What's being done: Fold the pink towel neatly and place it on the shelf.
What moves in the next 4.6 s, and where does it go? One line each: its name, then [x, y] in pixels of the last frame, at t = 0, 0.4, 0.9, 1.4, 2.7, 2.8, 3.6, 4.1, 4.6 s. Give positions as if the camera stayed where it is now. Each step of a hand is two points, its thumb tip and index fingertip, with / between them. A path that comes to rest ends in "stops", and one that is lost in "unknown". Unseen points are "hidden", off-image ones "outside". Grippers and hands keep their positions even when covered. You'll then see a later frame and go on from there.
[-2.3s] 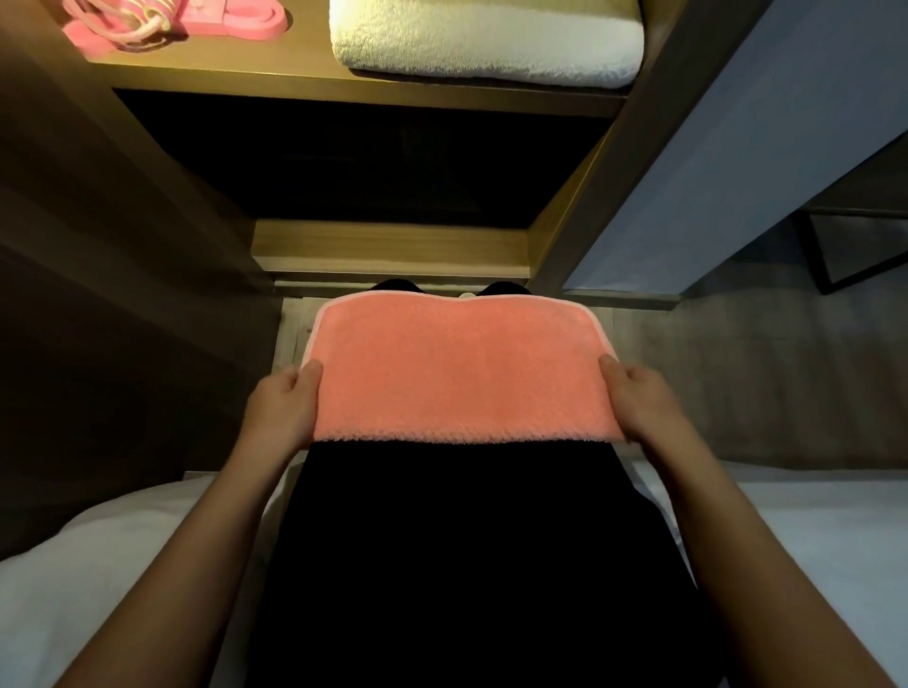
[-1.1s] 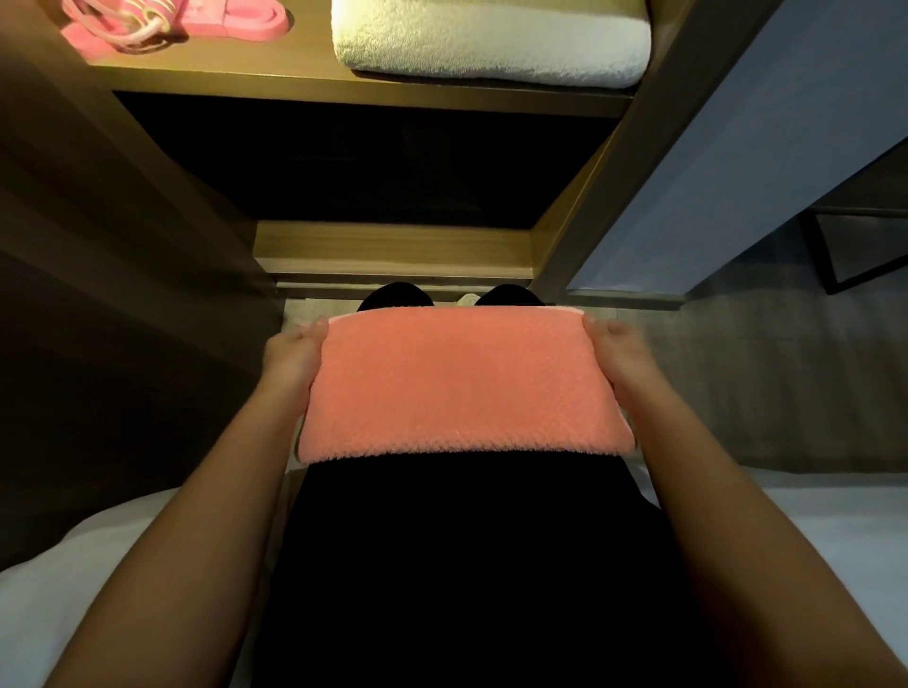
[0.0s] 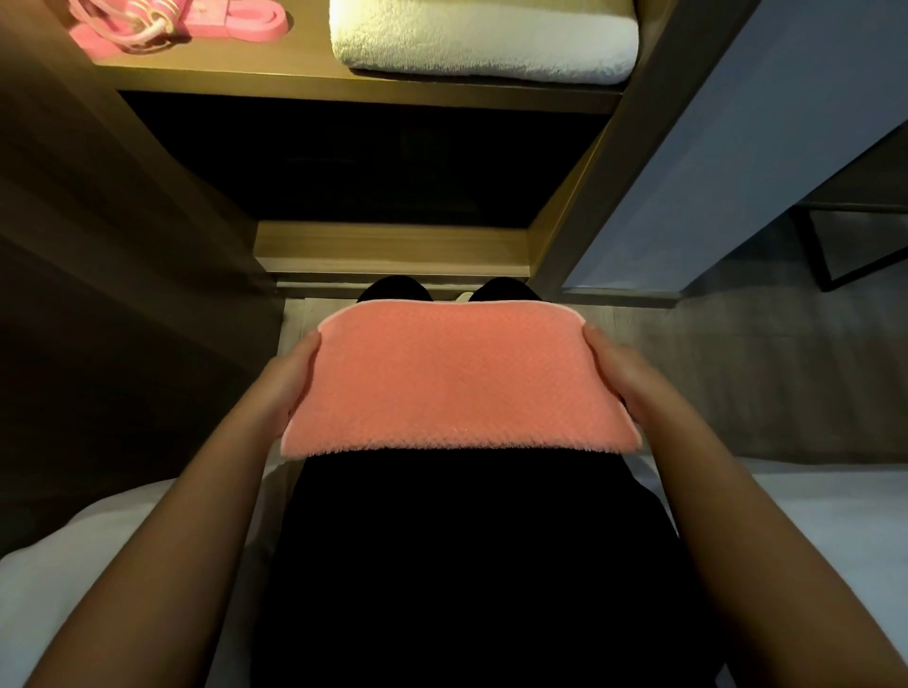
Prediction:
pink towel: [458, 376] [458, 375] [458, 376] [460, 316] [432, 260] [418, 251] [407, 254] [403, 244] [382, 244]
left hand: [320, 328]/[342, 365] [317, 309]/[326, 330] [321, 353]/[332, 373] [346, 228]/[349, 258] [369, 212]/[377, 225] [362, 192]/[369, 206] [346, 135]/[346, 182] [313, 153]/[330, 178] [280, 141]/[306, 155]
right hand: [588, 317]/[577, 346] [584, 297]/[573, 323] [589, 345]/[583, 370] [572, 243]/[570, 255] [520, 264]/[531, 219] [519, 261]/[534, 203] [477, 250]/[503, 191] [464, 287]/[468, 253] [486, 273]/[454, 271]

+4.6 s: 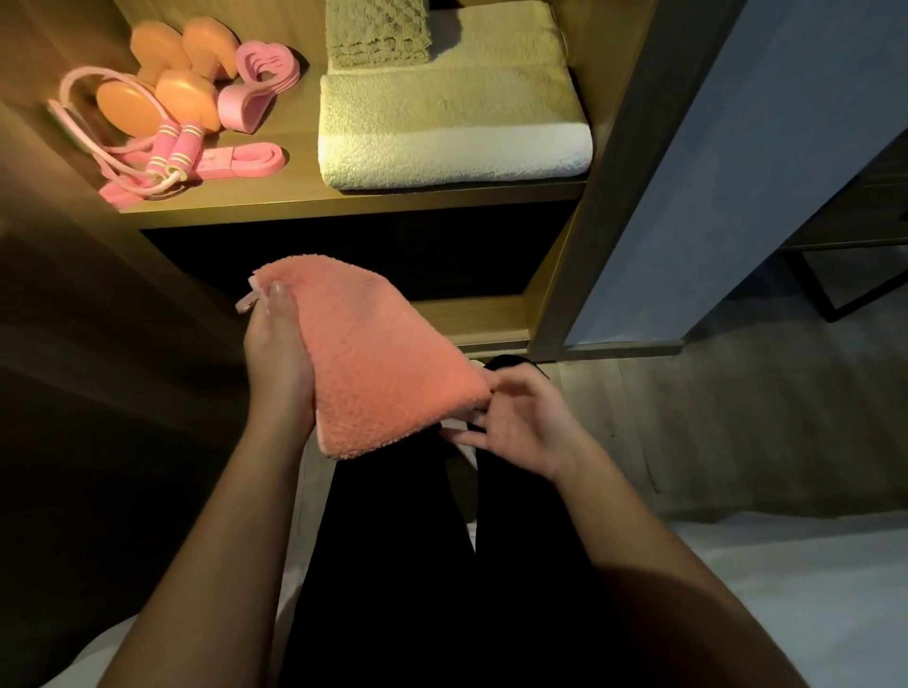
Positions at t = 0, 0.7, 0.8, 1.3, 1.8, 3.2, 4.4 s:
pink towel: [372, 355] [412, 357] [391, 354] [376, 311] [381, 293] [431, 292] [422, 339]
left hand: [273, 278]/[298, 283] [340, 296]/[353, 303] [336, 281]/[348, 290] [307, 254]/[319, 259] [285, 244]/[292, 234] [347, 272]/[353, 269] [358, 261]/[376, 264]
right hand: [472, 372]/[443, 368] [483, 319]/[465, 336] [496, 346]/[473, 371] [489, 360]/[449, 384] [512, 307]/[441, 314] [558, 254]/[462, 243] [493, 258]/[457, 283]

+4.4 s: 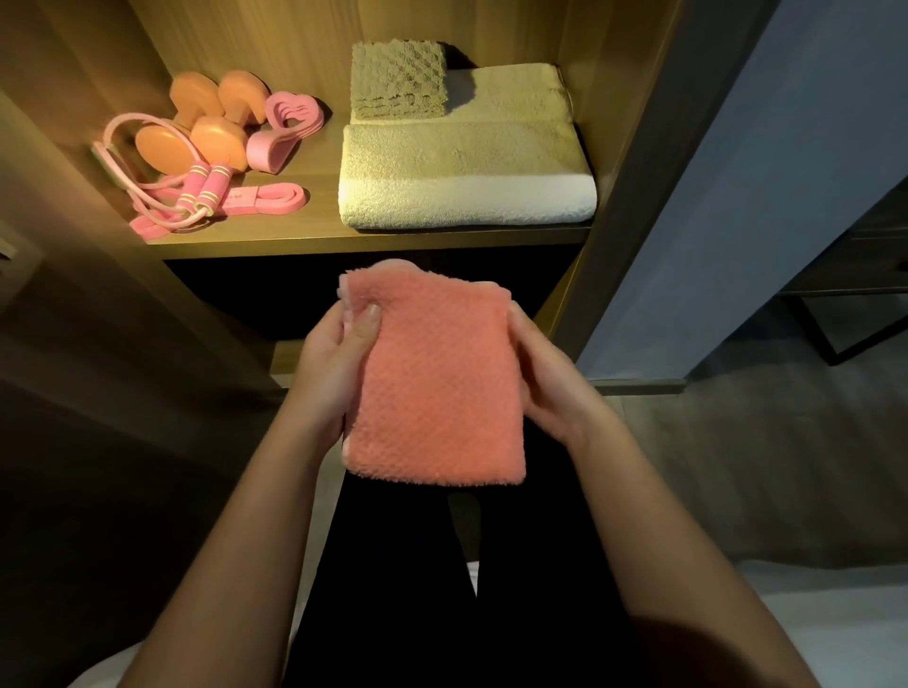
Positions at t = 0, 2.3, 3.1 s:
pink towel: [433, 376] [534, 130] [526, 128]
left hand: [375, 300]/[391, 303] [484, 112]/[472, 122] [547, 151]/[536, 109]
right hand: [502, 301]/[466, 322] [572, 152]/[573, 160] [589, 197]/[596, 200]

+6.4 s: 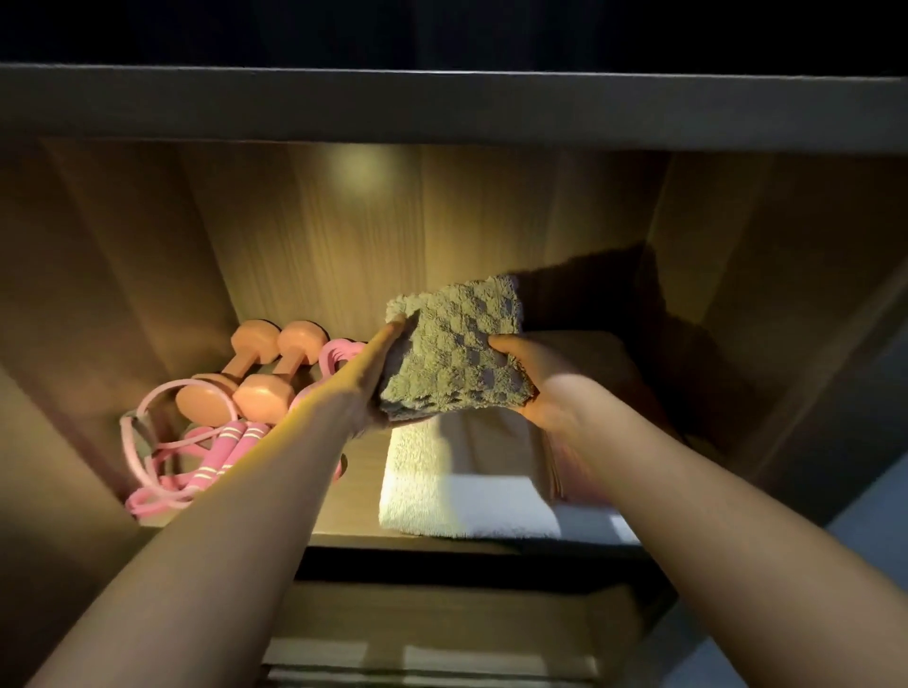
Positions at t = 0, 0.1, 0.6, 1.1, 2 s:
small grey-green textured towel: [453, 348] [457, 367] [466, 428] [470, 434] [470, 434]
left hand: [420, 321]/[429, 336] [424, 350]/[429, 364] [417, 397]/[416, 421] [464, 423]/[457, 378] [513, 439]/[496, 391]
right hand: [481, 345]/[475, 345] [488, 370]/[482, 366] [513, 425]/[525, 434] [481, 425]/[484, 389] [568, 441]/[568, 404]

